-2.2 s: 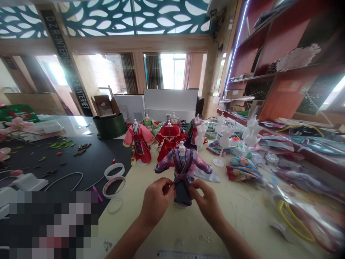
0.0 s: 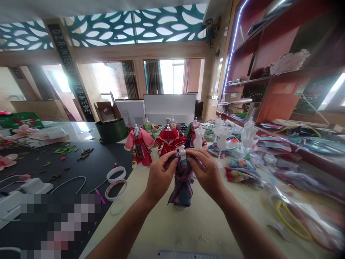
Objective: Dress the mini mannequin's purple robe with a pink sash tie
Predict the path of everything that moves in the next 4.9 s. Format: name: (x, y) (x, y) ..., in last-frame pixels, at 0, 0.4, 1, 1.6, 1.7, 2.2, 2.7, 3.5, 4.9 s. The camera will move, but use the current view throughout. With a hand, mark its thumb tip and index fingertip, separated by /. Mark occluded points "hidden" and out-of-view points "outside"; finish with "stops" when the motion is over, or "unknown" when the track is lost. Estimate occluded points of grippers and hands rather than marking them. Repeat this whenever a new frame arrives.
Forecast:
left hand: (177, 158)/(178, 151) (168, 165)/(164, 155) (175, 190)/(174, 193) (180, 193)/(182, 194) (179, 193)/(182, 195) (176, 197)/(178, 198) (177, 189)/(176, 188) (176, 187)/(173, 185) (178, 192)/(174, 201)
right hand: (191, 158)/(185, 152) (199, 182)/(195, 179) (190, 189)/(189, 190) (187, 194)/(189, 203) (187, 194)/(190, 205) (185, 200)/(185, 207) (187, 204)/(190, 208) (183, 203)/(180, 206) (182, 202)/(181, 208)

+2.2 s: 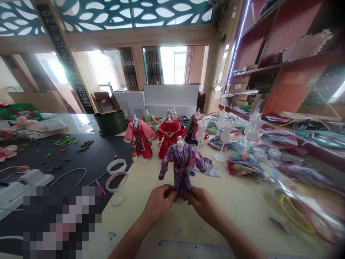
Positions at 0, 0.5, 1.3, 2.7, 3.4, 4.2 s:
left hand: (177, 190)/(179, 192) (178, 182)/(177, 181) (177, 181)/(174, 178) (180, 185)/(175, 194) (176, 189)/(177, 197) (168, 188)/(167, 184)
right hand: (186, 193)/(186, 200) (188, 197)/(191, 201) (184, 197)/(181, 199) (183, 195)/(182, 201) (196, 190)/(194, 192) (198, 194)/(193, 190)

